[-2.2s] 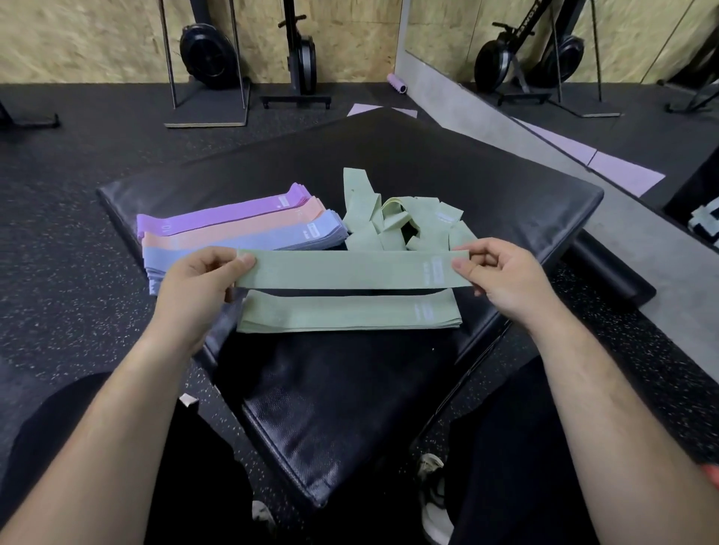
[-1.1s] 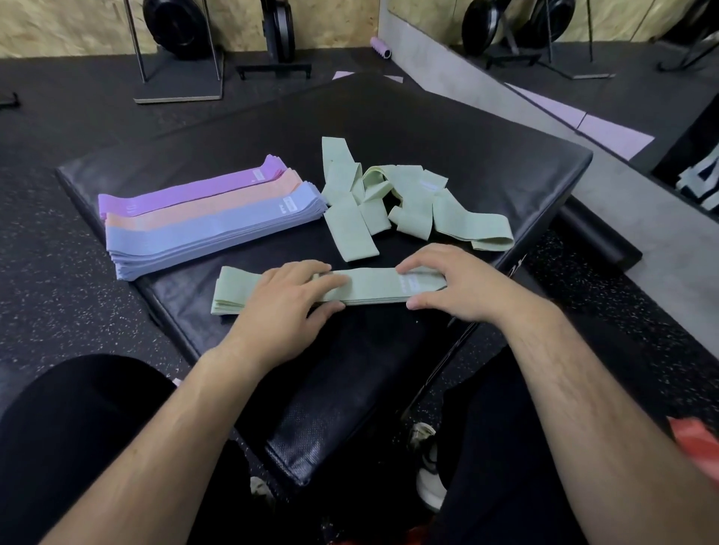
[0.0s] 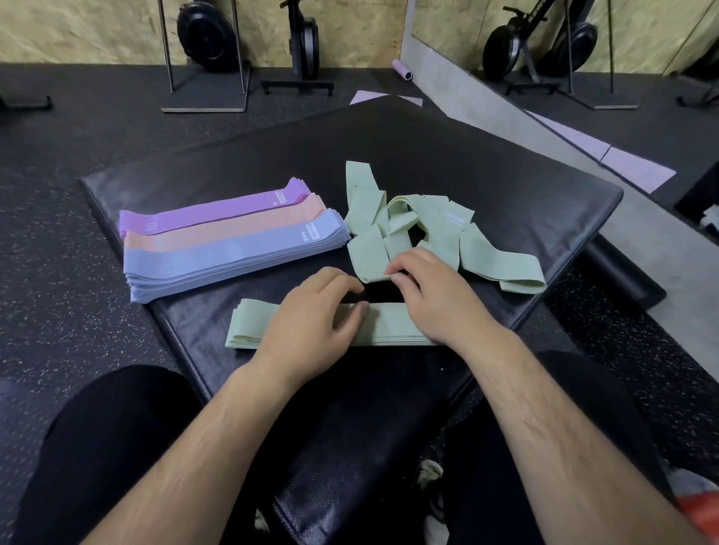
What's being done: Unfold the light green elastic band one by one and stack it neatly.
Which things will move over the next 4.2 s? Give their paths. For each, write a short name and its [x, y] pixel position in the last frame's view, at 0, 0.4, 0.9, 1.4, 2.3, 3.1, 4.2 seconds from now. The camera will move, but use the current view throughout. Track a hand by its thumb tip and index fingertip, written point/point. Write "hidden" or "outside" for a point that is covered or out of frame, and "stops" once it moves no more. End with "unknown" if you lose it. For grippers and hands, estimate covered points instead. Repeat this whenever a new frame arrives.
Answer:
light green elastic band: [368, 252] [379, 264] [346, 289] [314, 257] [358, 321] [375, 323] [355, 323]
left hand: [361, 304]/[361, 289] [366, 293]/[361, 291] [342, 275]/[340, 284] [231, 245]/[235, 255] [266, 299]/[263, 286] [358, 340]/[367, 301] [354, 291]/[349, 279]
right hand: [397, 273]/[389, 277] [389, 290]/[380, 279] [364, 283]/[361, 283] [391, 259]/[392, 260] [467, 301]/[459, 290] [440, 350]/[429, 305] [366, 273]/[366, 263]

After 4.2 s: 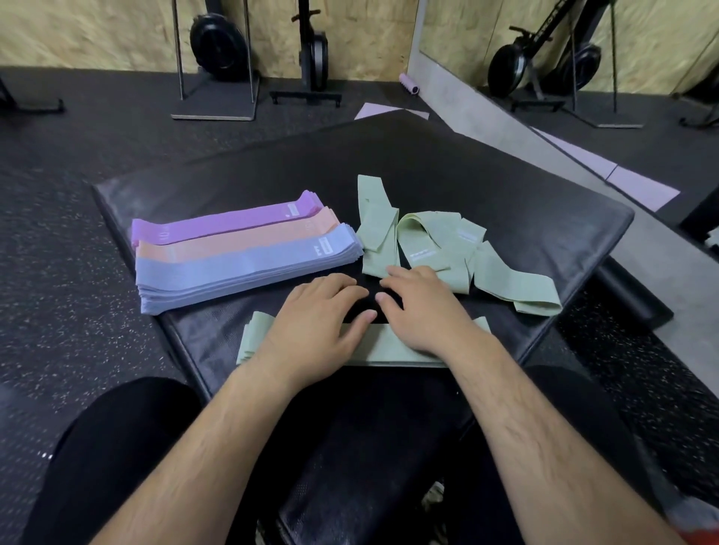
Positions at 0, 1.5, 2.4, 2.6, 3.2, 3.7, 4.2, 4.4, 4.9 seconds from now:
light green elastic band: [379, 235] [361, 295] [355, 278] [367, 304] [377, 354] [393, 357] [380, 354] stops
left hand: [370, 311]/[362, 297] [333, 277]/[333, 286] [239, 253]/[244, 264] [250, 274]/[254, 285] [276, 320]/[271, 294] [368, 360]/[372, 306] [383, 348]/[370, 304] [379, 325]/[363, 298] [381, 313]/[366, 296]
right hand: [380, 291]/[379, 280] [373, 309]/[374, 302] [470, 269]/[476, 255] [482, 289]/[488, 271] [470, 324]/[469, 306] [425, 365]/[417, 314] [403, 324]/[403, 303] [385, 299]/[387, 288] [386, 284]/[395, 297]

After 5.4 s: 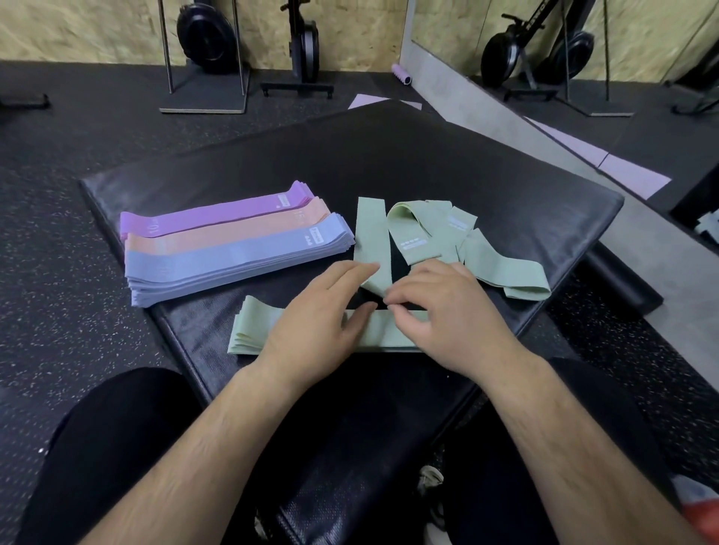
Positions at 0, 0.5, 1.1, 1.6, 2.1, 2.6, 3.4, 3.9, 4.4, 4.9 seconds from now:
light green elastic band: [373, 244] [370, 264] [340, 278] [329, 254] [352, 268] [361, 319] [382, 317] [381, 320] [354, 327] [354, 327]
left hand: [371, 304]/[376, 267] [372, 297]/[364, 299] [292, 252]/[289, 268] [250, 234]/[250, 250] [234, 247]/[233, 260] [254, 308]/[252, 297] [381, 352]/[377, 317] [386, 354]/[383, 315] [428, 323]/[417, 296] [439, 282]/[418, 281]
right hand: [394, 305]/[387, 307] [377, 293]/[366, 293] [367, 292]/[363, 291] [395, 263]/[391, 267] [447, 267]/[448, 249] [451, 308]/[450, 298] [449, 357]/[444, 297] [452, 358]/[445, 314] [460, 302]/[450, 297] [468, 277]/[450, 282]

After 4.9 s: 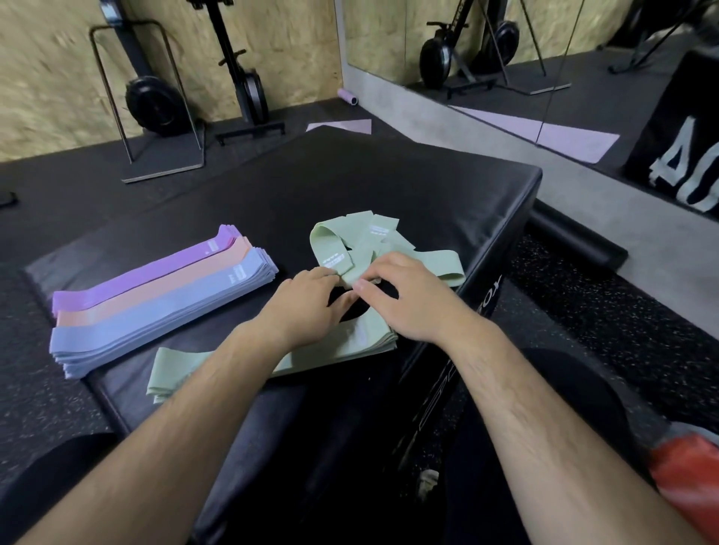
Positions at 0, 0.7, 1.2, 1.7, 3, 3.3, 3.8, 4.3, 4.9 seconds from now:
light green elastic band: [328, 246] [329, 249] [307, 266] [257, 306] [278, 332] [285, 352] [317, 346] stops
light green elastic band: [368, 242] [368, 242] [368, 242] [368, 242] [368, 242] [368, 242] [353, 267] [343, 277] [346, 277]
left hand: [352, 290]/[340, 293] [325, 293]/[324, 289] [255, 295]/[248, 287] [213, 312]/[217, 300] [159, 335]/[154, 315] [174, 359]/[181, 336] [304, 382]/[303, 350] [304, 368]/[301, 345] [312, 366]/[308, 335]
right hand: [358, 282]/[356, 288] [333, 287]/[332, 287] [274, 327]/[264, 302] [246, 315]/[229, 285] [360, 297]/[358, 289] [353, 317]/[357, 314] [354, 295]/[326, 298] [349, 270]/[336, 251] [376, 349]/[365, 315]

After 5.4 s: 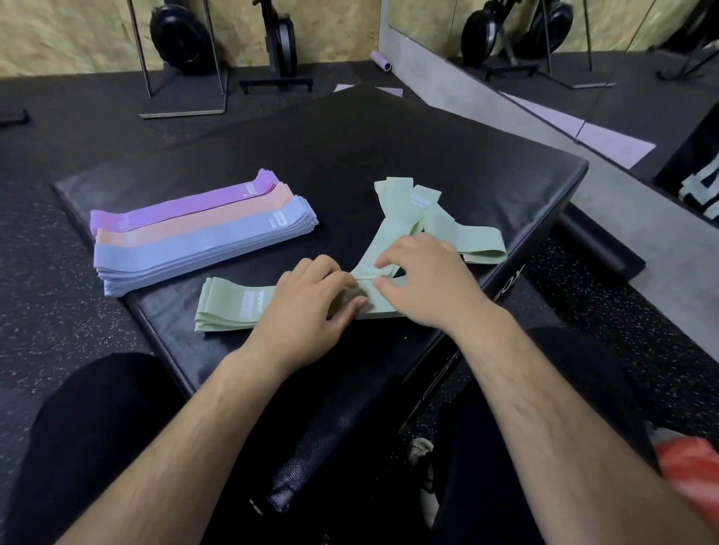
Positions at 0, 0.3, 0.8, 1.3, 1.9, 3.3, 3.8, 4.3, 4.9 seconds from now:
light green elastic band: [394, 234] [394, 225] [342, 250] [306, 244] [313, 229] [335, 294] [340, 296] [324, 297] [324, 297]
left hand: [364, 296]/[356, 288] [350, 287]/[349, 288] [302, 245]/[307, 236] [245, 232]/[251, 222] [203, 225]/[197, 213] [307, 321]/[311, 270] [318, 318]/[325, 270] [442, 247]/[436, 228] [445, 241]/[448, 223]
right hand: [377, 273]/[376, 263] [381, 248]/[379, 260] [329, 249]/[316, 235] [338, 247]/[339, 244] [428, 211]/[413, 209] [370, 317]/[361, 261] [367, 313]/[361, 273] [470, 244]/[457, 232] [471, 248]/[475, 223]

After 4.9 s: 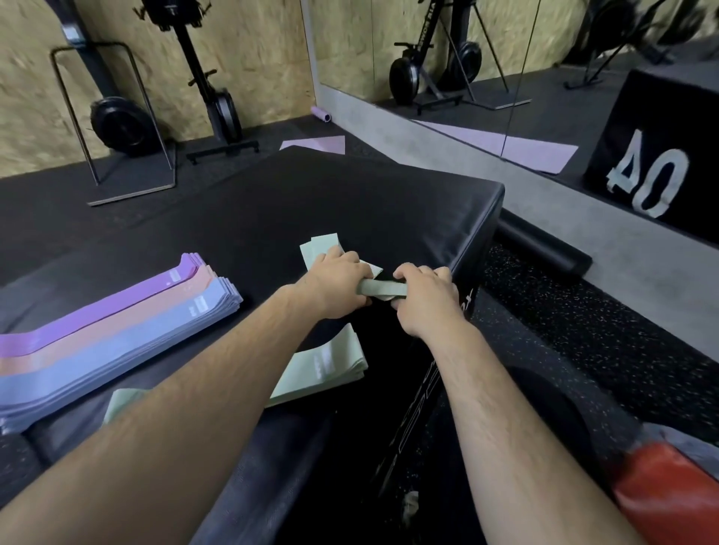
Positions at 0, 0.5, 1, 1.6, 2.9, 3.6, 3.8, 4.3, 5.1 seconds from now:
light green elastic band: [383, 289] [337, 232] [235, 287] [240, 341] [280, 370] [274, 381] stops
light green elastic band: [324, 249] [324, 249] [324, 249] [324, 249] [324, 249] [331, 258] [330, 258] [321, 272] [257, 327]
left hand: [371, 295]/[372, 275] [265, 232]/[289, 222] [83, 319]/[94, 308] [82, 374]/[88, 393] [243, 403]/[247, 365] [327, 278]/[334, 263] [323, 287]/[326, 281] [299, 261]/[305, 264] [204, 325]/[187, 343]
right hand: [397, 297]/[397, 271] [397, 248]/[379, 229] [336, 270]/[332, 256] [332, 309]/[341, 287] [280, 402]/[263, 365] [348, 280]/[343, 295] [353, 286]/[344, 281] [339, 257]/[323, 243] [253, 338]/[251, 338]

